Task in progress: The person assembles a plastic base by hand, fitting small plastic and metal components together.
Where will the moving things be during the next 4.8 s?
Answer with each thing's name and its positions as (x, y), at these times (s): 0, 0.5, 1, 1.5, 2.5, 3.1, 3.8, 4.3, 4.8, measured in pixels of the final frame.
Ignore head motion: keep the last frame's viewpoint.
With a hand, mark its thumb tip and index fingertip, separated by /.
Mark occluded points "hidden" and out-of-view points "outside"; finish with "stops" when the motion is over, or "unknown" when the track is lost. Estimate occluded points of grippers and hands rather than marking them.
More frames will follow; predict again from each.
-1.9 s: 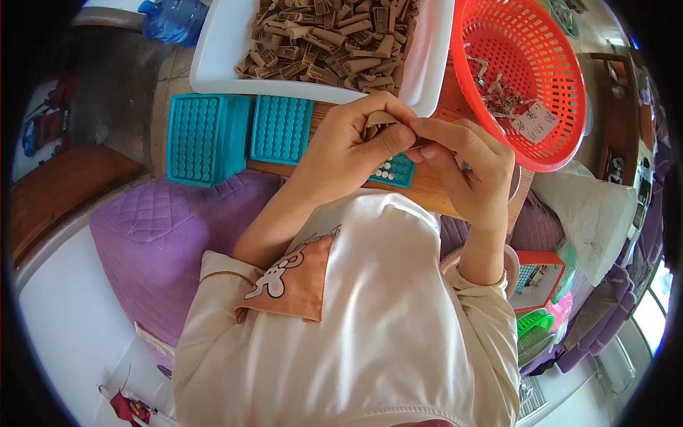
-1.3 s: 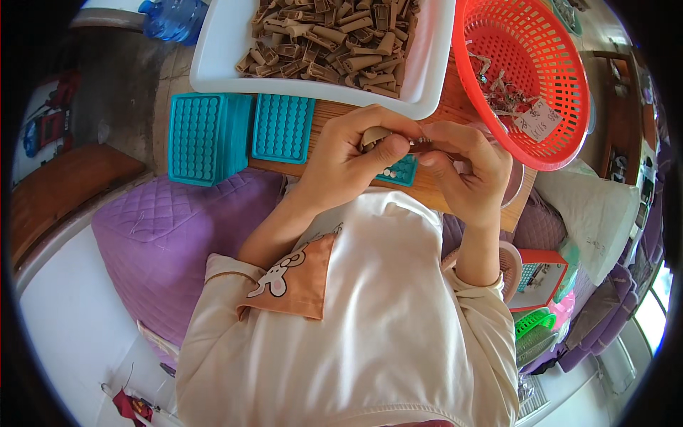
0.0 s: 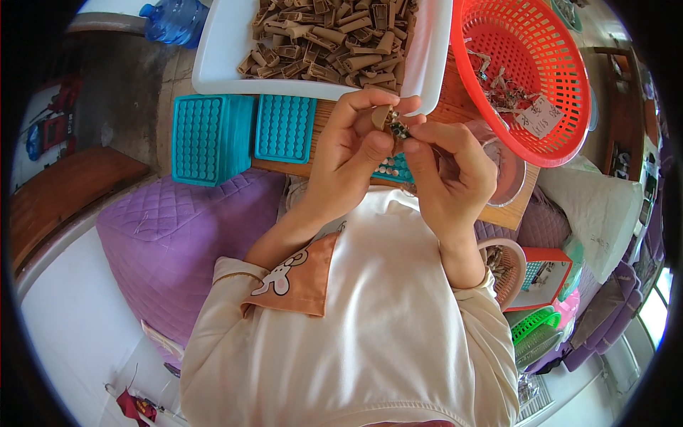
brown plastic shell half: (385, 121) (398, 124) (393, 118) (386, 116) (377, 120) (365, 127) (367, 161) (368, 166) (359, 168)
small LED string circuit module: (399, 128) (407, 134) (396, 120) (381, 112) (378, 124) (365, 124) (367, 155) hidden hidden
left hand: (383, 135)/(393, 98) (406, 145)/(400, 98) (398, 128)/(408, 92) (380, 115)/(386, 85) (383, 134)/(387, 96) (365, 127)/(371, 96) (369, 158)/(374, 137) (369, 163)/(378, 148) (362, 163)/(372, 153)
right hand: (409, 143)/(419, 134) (416, 142)/(426, 137) (414, 141)/(413, 127) (423, 133)/(432, 121) (394, 133)/(406, 97) (426, 153)/(429, 135) (406, 166)/(409, 153) (385, 164)/(387, 154) (405, 137)/(403, 127)

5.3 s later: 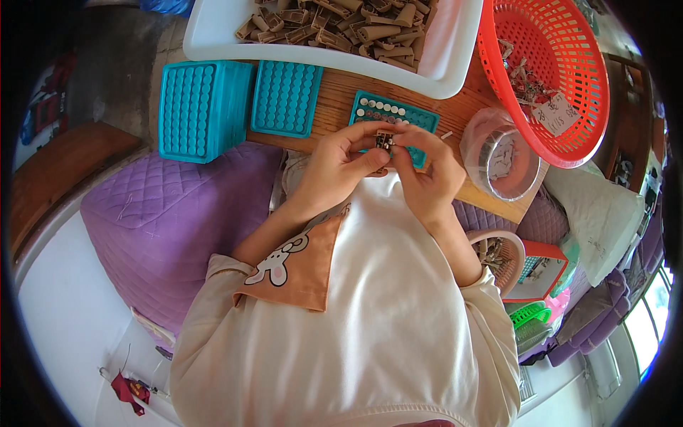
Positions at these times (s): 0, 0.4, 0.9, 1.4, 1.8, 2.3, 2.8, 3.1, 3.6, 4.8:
brown plastic shell half: (383, 144) (361, 142) (377, 139) (388, 146) (401, 174) (363, 137) (364, 152) (367, 148) (366, 118) (377, 126)
brown plastic shell cover half: hidden hidden hidden hidden hidden hidden hidden hidden (469, 71) (376, 114)
silver button battery: (391, 142) hidden hidden hidden hidden hidden hidden hidden (368, 110) hidden
silver button battery: hidden hidden (415, 129) (393, 144) hidden hidden hidden hidden (367, 103) hidden
left hand: (384, 149)/(391, 126) (364, 133)/(377, 124) (380, 140)/(389, 126) (390, 148)/(400, 132) (394, 183)/(407, 165) (362, 147)/(381, 140) (365, 156)/(382, 153) (366, 151)/(385, 143) (352, 109)/(371, 79) (393, 138)/(391, 99)
right hand: (402, 143)/(411, 132) (416, 127)/(423, 111) (417, 135)/(428, 123) (401, 148)/(407, 144) (407, 175)/(404, 144) (391, 115)/(373, 78) outside outside (477, 74)/(477, 60) (380, 140)/(385, 123)

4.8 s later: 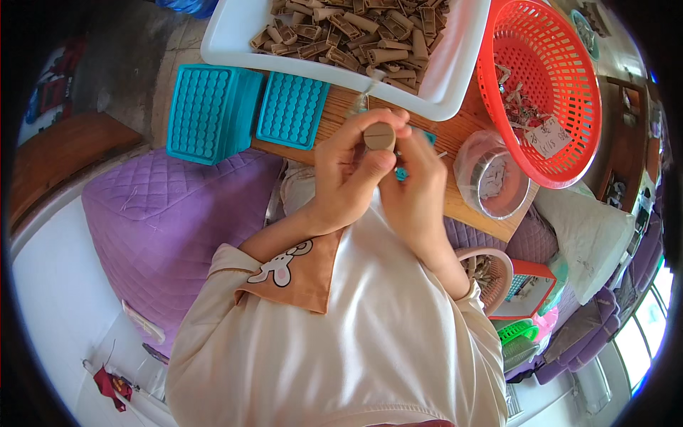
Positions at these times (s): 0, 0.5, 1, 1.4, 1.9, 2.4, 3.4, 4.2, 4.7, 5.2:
brown plastic shell half: (379, 142) (380, 145) (357, 123) (373, 120) (384, 140) (383, 153) (389, 152) (398, 152) (405, 147) (422, 154)
brown plastic shell cover half: (379, 131) (383, 139) (364, 122) (378, 118) (390, 139) (387, 150) (393, 151) (402, 148) (409, 145) (426, 151)
small white plastic tab: hidden hidden hidden hidden (436, 149) (418, 146) hidden hidden hidden hidden
left hand: (394, 154)/(394, 118) (391, 163)/(396, 120) (346, 119)/(378, 100) (350, 107)/(384, 100) (370, 126)/(399, 123) (378, 145)/(398, 133) (397, 145)/(409, 133) (408, 146)/(417, 140) (407, 160)/(409, 134) (423, 173)/(412, 140)
right hand: (381, 156)/(386, 140) (400, 187)/(403, 152) (489, 172)/(491, 162) (497, 177)/(496, 169) (448, 156)/(457, 134) (425, 155)/(432, 139) (419, 151)/(423, 144) (425, 149)/(429, 144) (429, 153)/(432, 140) (420, 168)/(432, 136)

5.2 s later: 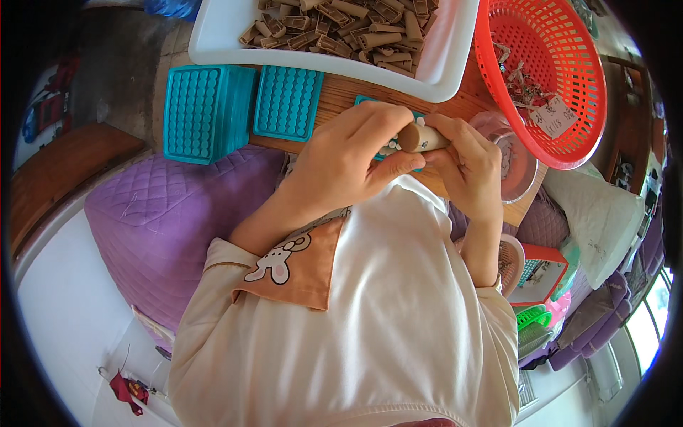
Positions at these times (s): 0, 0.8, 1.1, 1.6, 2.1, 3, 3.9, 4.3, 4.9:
brown plastic shell half: (420, 139) (417, 123) (447, 162) (438, 208) (453, 189) hidden hidden hidden hidden
brown plastic shell cover half: (425, 136) (419, 119) (450, 158) (444, 204) (457, 186) hidden hidden hidden hidden
brown plastic shell half: hidden hidden hidden hidden hidden hidden (447, 48) (450, 82) (419, 116)
small LED string circuit module: hidden hidden hidden hidden hidden hidden (568, 65) (499, 114) (441, 126)
left hand: (422, 159)/(408, 124) (409, 126)/(383, 125) (416, 156)/(430, 139) (459, 256)/(477, 143) (473, 201)/(497, 172) (429, 4)/outside (457, 73)/(465, 30) (455, 92)/(470, 86) (431, 142)/(428, 93)
right hand: (420, 153)/(430, 119) (428, 193)/(441, 169) (450, 193)/(455, 124) (415, 225)/(418, 182) (431, 187)/(437, 166) (549, 210)/(557, 195) (573, 74)/(571, 67) (508, 120)/(517, 110) (452, 139)/(463, 132)

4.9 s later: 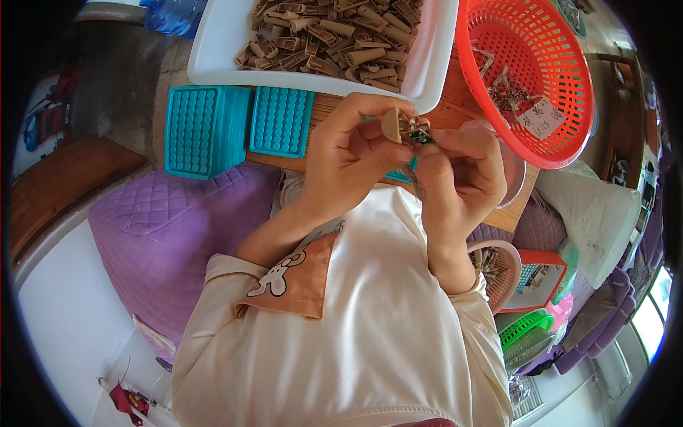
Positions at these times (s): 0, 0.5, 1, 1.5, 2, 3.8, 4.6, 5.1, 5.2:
brown plastic shell half: (397, 126) (383, 118) (376, 114) (383, 118) (370, 107) (359, 159) (352, 162) (366, 161) (364, 164)
small LED string circuit module: (418, 135) (385, 123) (379, 118) (383, 116) (367, 99) (359, 150) hidden hidden hidden
left hand: (410, 150)/(405, 104) (385, 138)/(396, 93) (380, 125)/(394, 91) (386, 124)/(391, 92) (351, 95)/(365, 70) (360, 157)/(366, 133) (355, 155)/(363, 141) (370, 168)/(378, 148) (369, 164)/(378, 149)
right hand: (429, 146)/(439, 138) (403, 151)/(401, 136) (398, 146)/(394, 128) (408, 144)/(416, 125) (400, 138)/(404, 100) (390, 155)/(399, 139) (399, 159)/(401, 143) (380, 167)/(383, 158) (382, 170)/(383, 158)

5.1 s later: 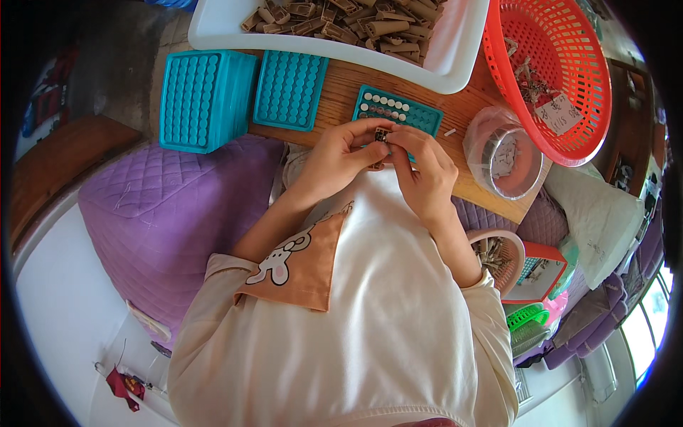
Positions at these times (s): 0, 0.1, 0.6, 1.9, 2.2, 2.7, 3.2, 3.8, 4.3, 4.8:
brown plastic shell half: (381, 139) (379, 142) (369, 142) (383, 150) (356, 127) (351, 128) (337, 84) (351, 84) (389, 87) (407, 85)
brown plastic shell cover half: hidden hidden hidden hidden hidden hidden (439, 34) (394, 79) (412, 86) (427, 85)
silver button battery: (386, 140) hidden hidden hidden hidden hidden (335, 73) hidden hidden hidden
left hand: (386, 147)/(394, 126) (384, 143)/(393, 127) (373, 133)/(383, 123) (382, 164)/(390, 146) (358, 137)/(374, 127) (353, 137)/(368, 122) (318, 76)/(340, 53) (346, 96)/(347, 51) (399, 109)/(390, 62) (410, 109)/(409, 63)
right hand: (396, 146)/(401, 137) (398, 150)/(402, 137) (407, 148)/(408, 136) (398, 146)/(392, 106) (406, 1)/outside outside (453, 45)/(435, 8) (396, 111)/(401, 73) (395, 115)/(405, 85) (413, 115)/(427, 88)

